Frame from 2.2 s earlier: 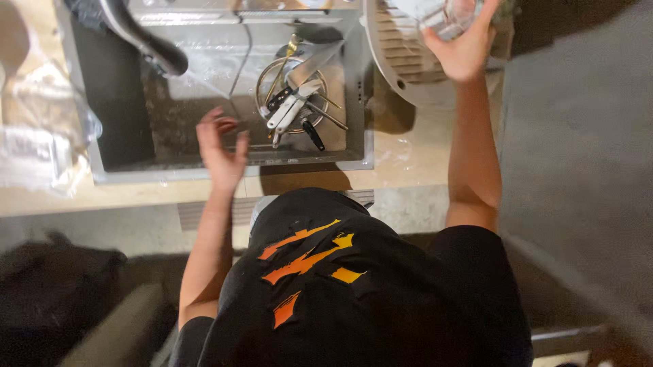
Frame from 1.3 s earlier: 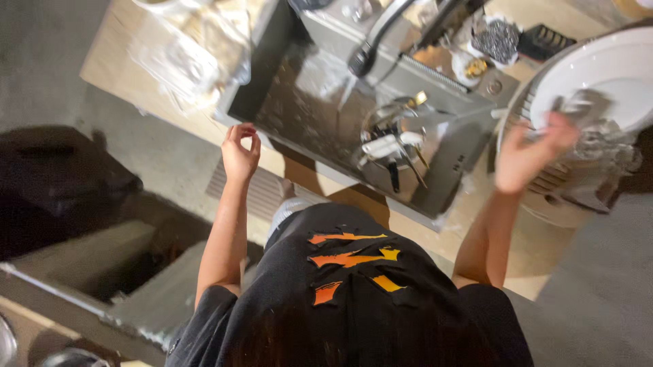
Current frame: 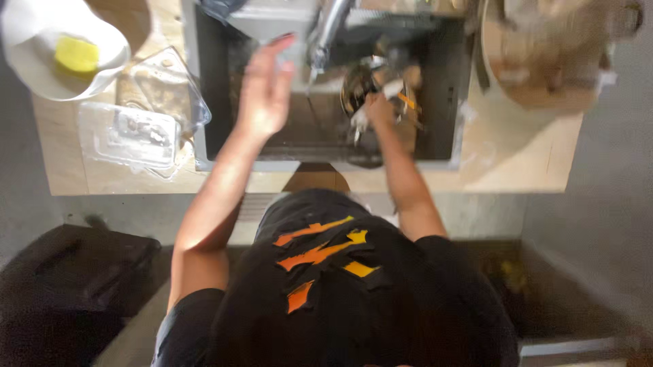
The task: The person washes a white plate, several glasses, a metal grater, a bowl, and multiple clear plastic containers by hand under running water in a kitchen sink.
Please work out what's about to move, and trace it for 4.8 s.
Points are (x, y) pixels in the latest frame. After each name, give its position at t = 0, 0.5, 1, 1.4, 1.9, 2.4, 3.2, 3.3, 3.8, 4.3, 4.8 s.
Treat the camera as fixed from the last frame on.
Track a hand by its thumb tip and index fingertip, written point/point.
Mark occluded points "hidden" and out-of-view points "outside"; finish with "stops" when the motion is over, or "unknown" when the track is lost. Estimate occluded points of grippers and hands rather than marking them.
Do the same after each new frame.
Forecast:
large black-handled kitchen knife: (367, 87) (369, 90) (372, 93) (339, 105) (296, 70) (306, 76) (343, 88) (337, 87) (318, 93) (316, 103) (295, 56)
curved metal faucet spout: (332, 22) outside outside (340, 7) stops
left hand: (287, 67)/(290, 46) (316, 64)/(314, 41) (323, 74)/(323, 60) (312, 72)/(314, 66) (287, 88)/(283, 64) (319, 88)/(314, 70) (293, 84)/(286, 69) (297, 77)/(294, 78) (311, 86)/(308, 91) (275, 63)/(283, 78) (238, 34)/(245, 52)
right hand: (369, 90)/(376, 97) (340, 93)/(353, 92) (356, 92)/(353, 99) (336, 126)/(343, 114) (300, 78)/(293, 67) (330, 85)/(326, 79) (373, 107)/(368, 93) (364, 121)/(354, 110) (355, 140)/(340, 135) (366, 138)/(354, 123) (307, 92)/(309, 81)

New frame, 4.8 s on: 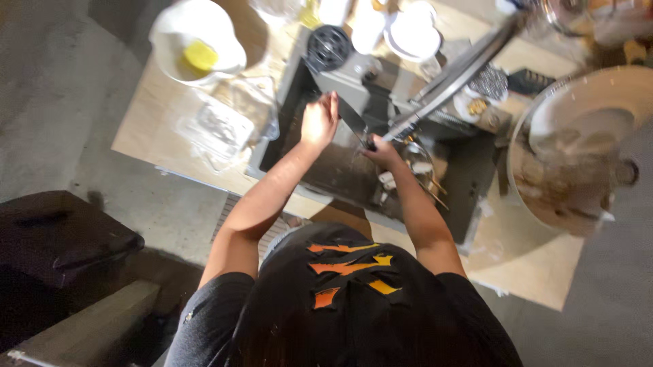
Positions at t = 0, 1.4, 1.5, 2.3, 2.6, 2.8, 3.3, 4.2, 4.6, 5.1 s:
large black-handled kitchen knife: (355, 122) (524, 205) (544, 211) (532, 196) (532, 187) stops
pair of white spatulas: (400, 175) (400, 175) (400, 175) (400, 175) (400, 175) (400, 175) (396, 168) (387, 132) (389, 149) (380, 157)
left hand: (335, 95)/(332, 108) (353, 161)/(360, 158) (348, 162)/(353, 158) (354, 195)/(356, 192) (358, 198)/(360, 196) (353, 201)/(356, 198) (343, 181)/(344, 177) (383, 140)/(379, 132) (395, 143)/(392, 133) (390, 135)/(392, 131)
right hand: (359, 153)/(363, 145) (568, 251)/(573, 233) (580, 251)/(580, 241) (552, 219)/(559, 217) (430, 191)/(430, 190) (388, 177)/(395, 181) (395, 171)/(390, 175) (381, 133)/(372, 138) (388, 141)/(378, 140) (386, 149)/(379, 152)

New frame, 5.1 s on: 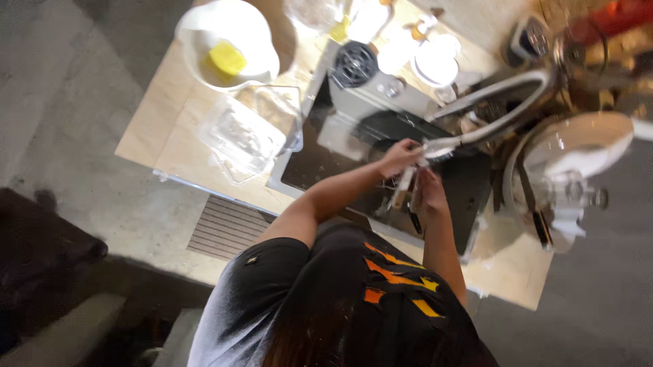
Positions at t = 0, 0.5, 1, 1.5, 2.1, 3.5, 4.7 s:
pair of white spatulas: (410, 173) (400, 186) (406, 182) (412, 181) (414, 184) (401, 147) (399, 162)
left hand: (421, 154)/(420, 150) (411, 165)/(417, 166) (412, 165)/(413, 164) (405, 161)/(408, 166) (397, 163)/(401, 161) (378, 146)/(381, 143) (383, 163)/(376, 163)
right hand: (422, 167)/(413, 169) (414, 187)/(407, 187) (412, 189)/(410, 193) (420, 190)/(427, 193) (413, 192)/(424, 191) (399, 162)/(403, 155) (412, 159)/(402, 153)

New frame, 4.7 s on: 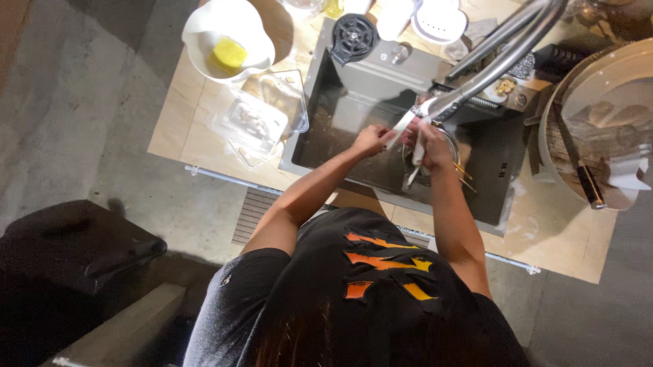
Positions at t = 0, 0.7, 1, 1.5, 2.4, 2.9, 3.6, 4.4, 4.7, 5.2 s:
pair of white spatulas: (410, 129) (415, 140) (417, 142) (417, 138) (421, 141) (422, 138) (437, 105) (420, 144) (421, 160) (555, 143)
left hand: (394, 133)/(389, 135) (406, 151)/(404, 151) (397, 157)/(394, 158) (368, 158)/(368, 160) (366, 156)/(366, 158) (364, 156)/(365, 157) (362, 157)/(363, 158) (363, 156)/(364, 157) (360, 166)/(361, 167) (368, 169)/(370, 171)
right hand: (423, 123)/(411, 119) (427, 127)/(407, 128) (428, 130)/(407, 131) (426, 134)/(412, 132) (421, 135)/(413, 135) (424, 132)/(415, 132) (445, 102)/(432, 99) (425, 148)/(423, 155) (425, 176)/(428, 177) (566, 154)/(577, 148)

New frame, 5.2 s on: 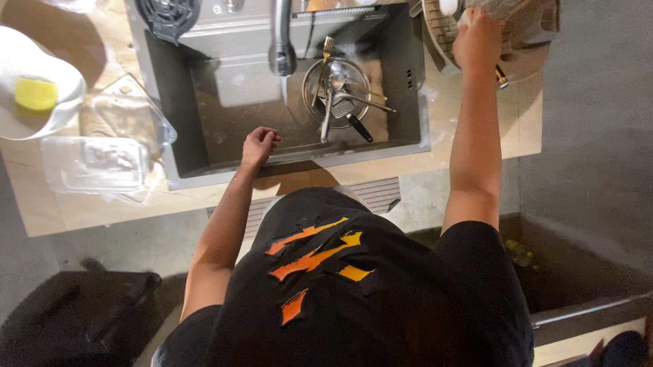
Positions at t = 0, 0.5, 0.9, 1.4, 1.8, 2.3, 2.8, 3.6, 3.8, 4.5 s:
curved metal faucet spout: (282, 31) (282, 31) (282, 31) outside outside (243, 17) stops
pair of white spatulas: (452, 10) (426, 15) (430, 44) stops
steel serving spoon: (330, 100) (330, 100) (314, 107) (319, 95) (295, 122) (270, 92) (259, 96) (259, 85) (270, 89) (294, 100)
left hand: (271, 133)/(275, 133) (275, 110)/(278, 111) (267, 82)/(267, 74) (268, 64)/(264, 53) (261, 66)/(256, 63) (252, 70)/(250, 55) (230, 60)/(239, 57) (220, 56)/(231, 59) (232, 49)/(239, 50) (275, 65)/(255, 63)
right hand: (461, 22)/(469, 10) (439, 25)/(443, 17) (301, 127)/(311, 135) (330, 117)/(327, 122) (314, 126)/(302, 133) (288, 81)/(284, 88) (263, 78)/(262, 97) (268, 89)/(271, 101) (283, 99)/(285, 115) (317, 118)/(318, 121)

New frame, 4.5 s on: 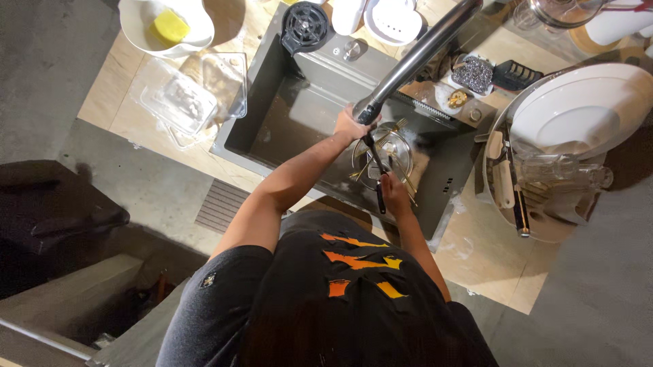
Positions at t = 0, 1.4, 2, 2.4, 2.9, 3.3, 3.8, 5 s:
steel serving spoon: (374, 153) (355, 128) (355, 132) (405, 158) (539, 162) (526, 152) (519, 164) (519, 164)
long-handled steel ladle: (406, 181) (406, 181) (406, 181) (406, 181) (406, 181) (406, 181) (400, 169) (367, 121)
left hand: (379, 120)/(362, 109) (349, 126)/(354, 110) (348, 109)/(354, 98) (337, 126)/(342, 121) (368, 136)/(366, 133) (375, 132)/(375, 135) (374, 134)/(373, 136) (361, 116)/(362, 98)
right hand: (384, 176)/(382, 179) (353, 129)/(351, 129) (363, 140)/(355, 158) (409, 174)/(405, 172) (542, 185)/(553, 174) (529, 169)/(539, 162) (404, 171)/(413, 166) (369, 121)/(363, 125)

